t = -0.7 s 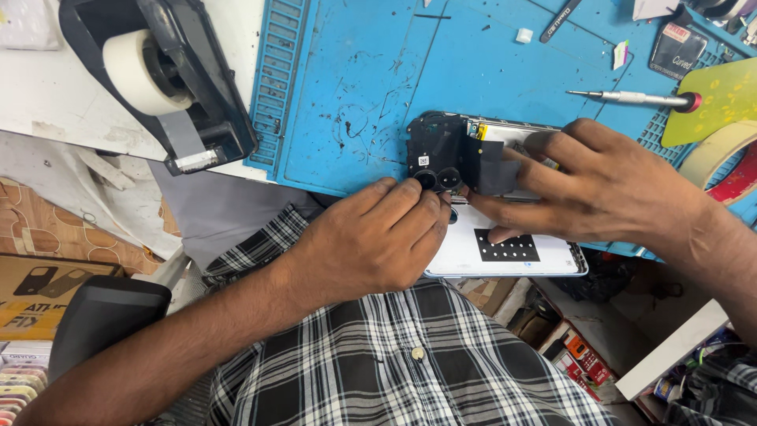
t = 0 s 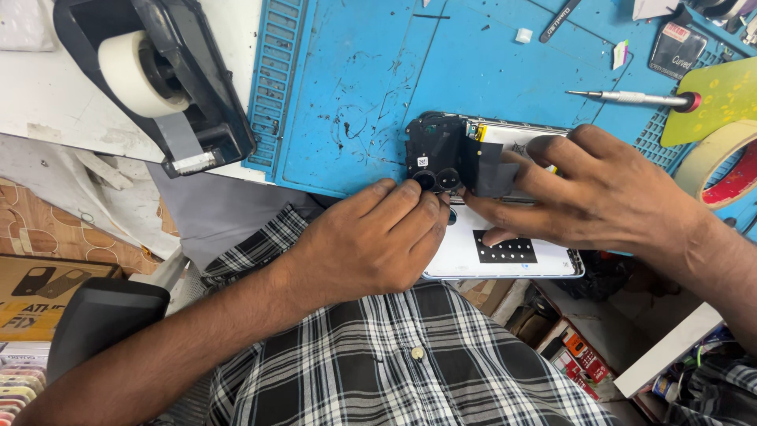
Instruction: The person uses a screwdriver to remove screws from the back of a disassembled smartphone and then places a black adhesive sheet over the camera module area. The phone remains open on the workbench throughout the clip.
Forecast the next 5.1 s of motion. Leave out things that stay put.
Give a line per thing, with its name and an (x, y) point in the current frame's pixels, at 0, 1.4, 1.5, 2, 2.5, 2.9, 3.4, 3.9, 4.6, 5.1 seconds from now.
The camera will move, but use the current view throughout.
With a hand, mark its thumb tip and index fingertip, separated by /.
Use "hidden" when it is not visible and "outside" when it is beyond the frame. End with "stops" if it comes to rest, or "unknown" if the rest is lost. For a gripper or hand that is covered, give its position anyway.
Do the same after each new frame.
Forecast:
left hand: (428, 222)/(430, 206) (426, 219)/(431, 198) (423, 219)/(430, 197) (418, 219)/(428, 197) (418, 217)/(428, 197) (410, 219)/(421, 193) (403, 217)/(411, 200) (405, 215)/(410, 199) (411, 221)/(416, 201) (419, 211)/(428, 189)
right hand: (512, 231)/(472, 200) (510, 231)/(491, 196) (516, 214)/(492, 196) (496, 224)/(465, 195) (501, 219)/(465, 195) (511, 166)/(551, 114) (447, 131)/(458, 93) (456, 146)/(468, 101) (448, 198)/(432, 128) (628, 121)/(632, 82)

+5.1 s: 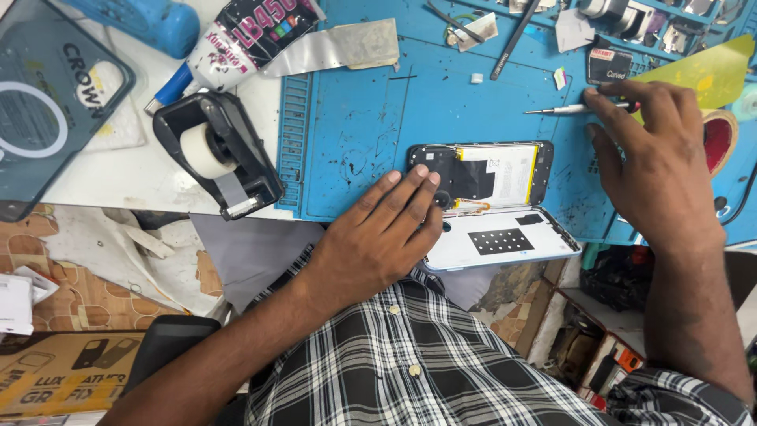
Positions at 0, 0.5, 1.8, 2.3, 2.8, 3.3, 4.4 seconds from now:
silver screwdriver with red cap: (580, 109) (539, 184) (451, 190) (487, 153) (590, 77) (532, 146) (545, 148)
left hand: (424, 230)/(428, 210) (409, 238)/(432, 193) (432, 234)/(434, 213) (429, 230)/(440, 198) (433, 239)/(439, 207) (446, 252)/(442, 222) (453, 252)/(440, 225)
right hand: (592, 128)/(584, 97) (537, 189)/(540, 178) (473, 202)/(442, 166) (504, 161)/(513, 134) (569, 91)/(567, 76) (508, 173)/(508, 160) (524, 170)/(531, 159)

